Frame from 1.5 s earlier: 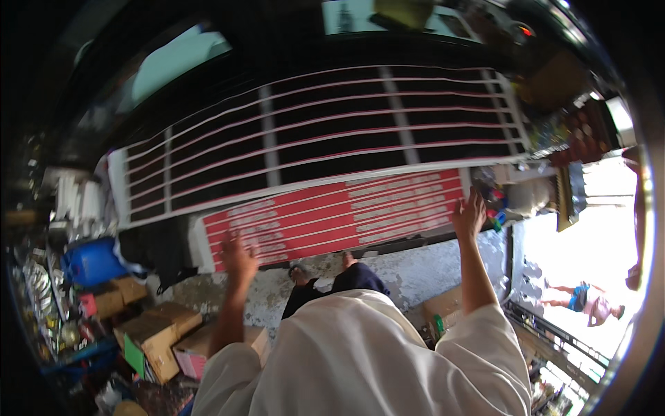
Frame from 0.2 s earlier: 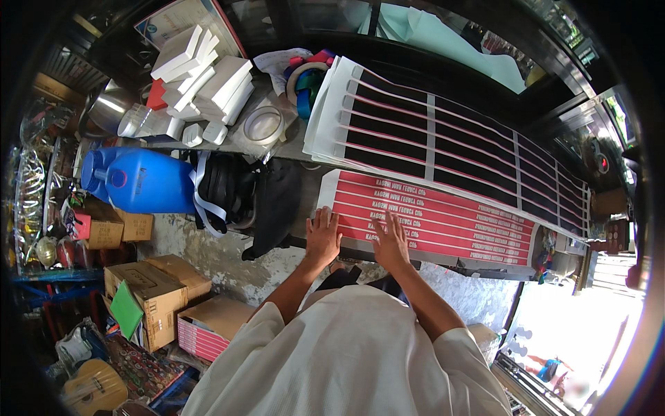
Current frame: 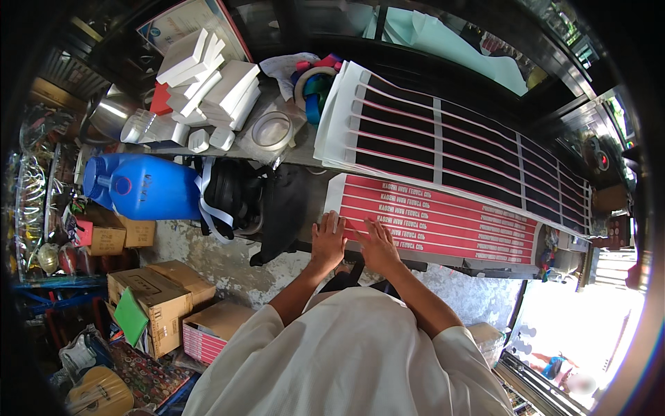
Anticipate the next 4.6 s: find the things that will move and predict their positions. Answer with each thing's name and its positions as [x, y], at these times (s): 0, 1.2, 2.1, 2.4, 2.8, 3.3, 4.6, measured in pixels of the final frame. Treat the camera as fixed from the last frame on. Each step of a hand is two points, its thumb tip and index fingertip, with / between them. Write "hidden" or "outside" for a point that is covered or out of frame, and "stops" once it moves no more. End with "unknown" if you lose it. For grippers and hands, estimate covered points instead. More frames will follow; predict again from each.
black lanyard strap: hidden hidden hidden [209, 192] [205, 184] [187, 179] [405, 336]
left hand: [345, 239]/[342, 218] [331, 219]/[327, 216] [215, 198]/[207, 195] [215, 197]/[205, 193] [210, 192]/[205, 191] [172, 167]/[168, 157] [380, 348]/[380, 330]
right hand: [365, 251]/[358, 231] [361, 250]/[357, 234] [417, 284]/[419, 278] [415, 292]/[417, 286] [415, 294]/[417, 288] [412, 290]/[416, 284] [436, 336]/[437, 326]

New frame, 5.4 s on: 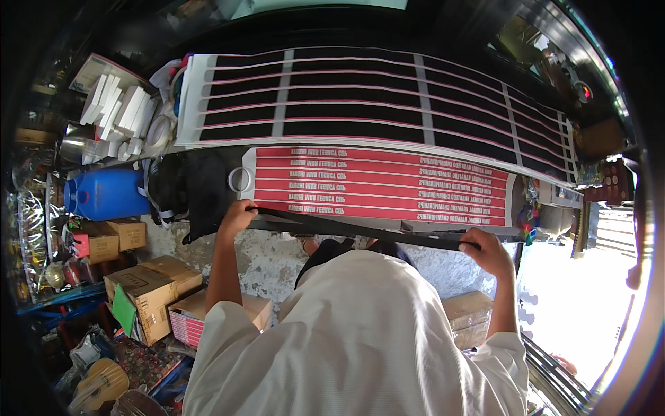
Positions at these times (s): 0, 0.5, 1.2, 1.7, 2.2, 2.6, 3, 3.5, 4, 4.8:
red printed transfer sheet: [381, 187] [381, 187] [381, 187] [381, 187] [381, 187] [381, 187] [381, 187] [381, 187] [385, 178] [418, 205]
thin white tape roll: [240, 179] [240, 179] [240, 179] [240, 179] [240, 179] [240, 179] [239, 174] [318, 237] [362, 262] [420, 285]
black lanyard strap: [359, 229] [380, 222] [390, 224] [412, 226] [387, 247] [360, 251] [355, 266] [323, 268] [355, 266] [389, 276]
left hand: [257, 211]/[254, 208] [249, 205]/[246, 203] [235, 204]/[234, 196] [315, 224]/[313, 215] [380, 241]/[380, 233] [300, 216]/[293, 205] [245, 189]/[242, 182] [304, 250]/[313, 240] [291, 200]/[283, 174] [309, 247]/[313, 211]
right hand: [462, 248]/[465, 243] [495, 229]/[498, 221] [501, 237]/[505, 232] [496, 235]/[498, 232] [395, 260]/[394, 250] [362, 252]/[364, 255] [359, 264]/[358, 260] [326, 256]/[326, 236] [360, 262]/[370, 257] [376, 260]/[417, 251]

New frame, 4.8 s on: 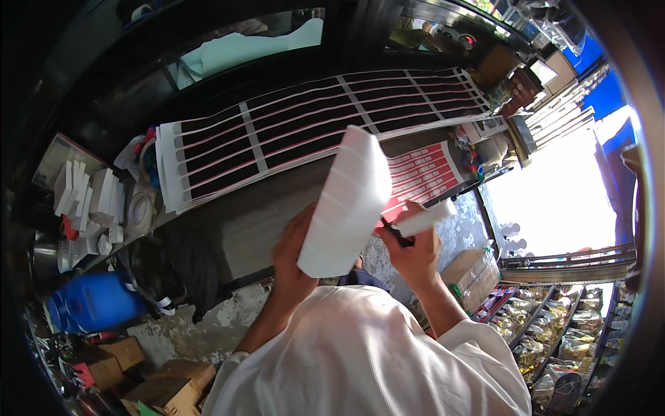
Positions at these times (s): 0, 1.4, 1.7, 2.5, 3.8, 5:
red printed transfer sheet: [384, 189] [490, 183] [448, 218] [354, 206] [357, 196] [353, 194]
thin white tape roll: [426, 218] hidden hidden [462, 164] [396, 202] [236, 244]
left hand: [331, 241]/[324, 208] [392, 224]/[394, 220] [312, 236]/[312, 236] [228, 228]/[215, 216] [269, 249]/[246, 240] [259, 271]/[248, 261]

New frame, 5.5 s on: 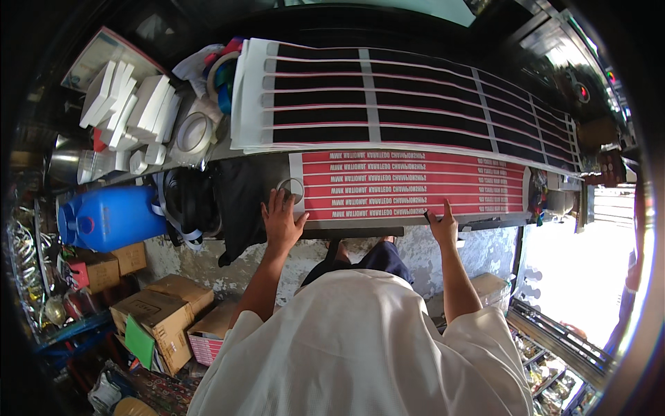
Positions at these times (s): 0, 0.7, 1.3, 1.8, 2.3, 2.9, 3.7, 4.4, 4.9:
black lanyard strap: [428, 217] [428, 218] [420, 234] [411, 241] [460, 244] [426, 235] [429, 211] stops
left hand: [305, 215]/[293, 197] [292, 208]/[288, 198] [295, 205]/[288, 191] [399, 250]/[400, 243] [443, 242]/[442, 244] [304, 222]/[298, 223] [284, 214]/[279, 217] stops
right hand: [429, 212]/[447, 197] [428, 213]/[446, 199] [420, 231]/[423, 232] [411, 250]/[410, 246] [463, 256]/[457, 247] [495, 246]/[494, 243] [518, 208]/[520, 205] stops

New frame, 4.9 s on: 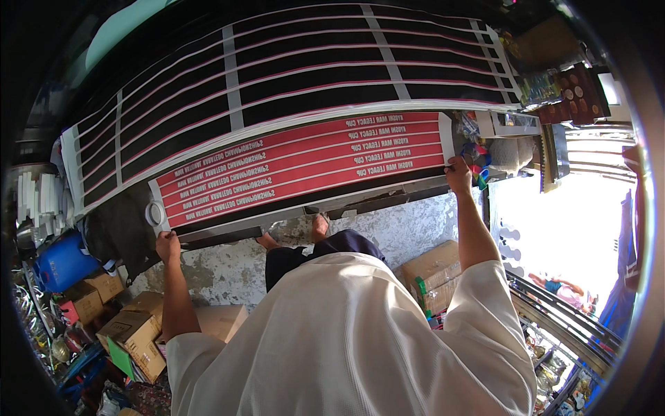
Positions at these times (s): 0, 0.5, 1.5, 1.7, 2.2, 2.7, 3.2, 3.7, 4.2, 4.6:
left hand: [173, 231]/[170, 234] [174, 240]/[168, 240] [187, 250]/[182, 244] [176, 237]/[172, 229] [184, 233]/[181, 225] stops
right hand: [445, 168]/[449, 161] [462, 189]/[465, 180] [349, 243]/[351, 246] [331, 252]/[333, 254] [311, 275]/[315, 276] [302, 282]/[307, 282] [296, 287]/[302, 286] [298, 288]/[304, 284] [299, 290]/[304, 287] [275, 270]/[276, 264]

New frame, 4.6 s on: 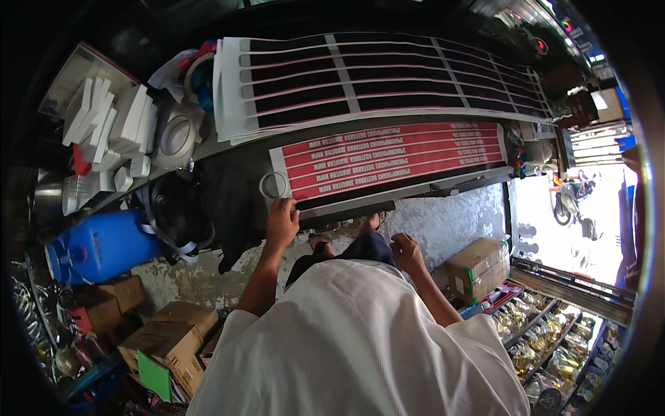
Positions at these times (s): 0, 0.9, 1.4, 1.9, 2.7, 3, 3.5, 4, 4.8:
black lanyard strap: hidden hidden hidden hidden [148, 208] [118, 218] [136, 352] [318, 334] [386, 188]
left hand: [298, 210]/[295, 202] [298, 211]/[294, 204] [298, 211]/[297, 203] [299, 213]/[297, 205] [135, 210]/[134, 214] [83, 221]/[83, 219] [101, 412]/[86, 395] [274, 352]/[276, 336] [287, 201]/[282, 198]
right hand: [393, 245]/[392, 240] [332, 223]/[322, 210] [333, 224]/[323, 209] [373, 237]/[368, 224] [392, 247]/[391, 236] [387, 244]/[386, 234] [367, 236]/[364, 218] [363, 329]/[357, 314] [461, 180]/[465, 179]

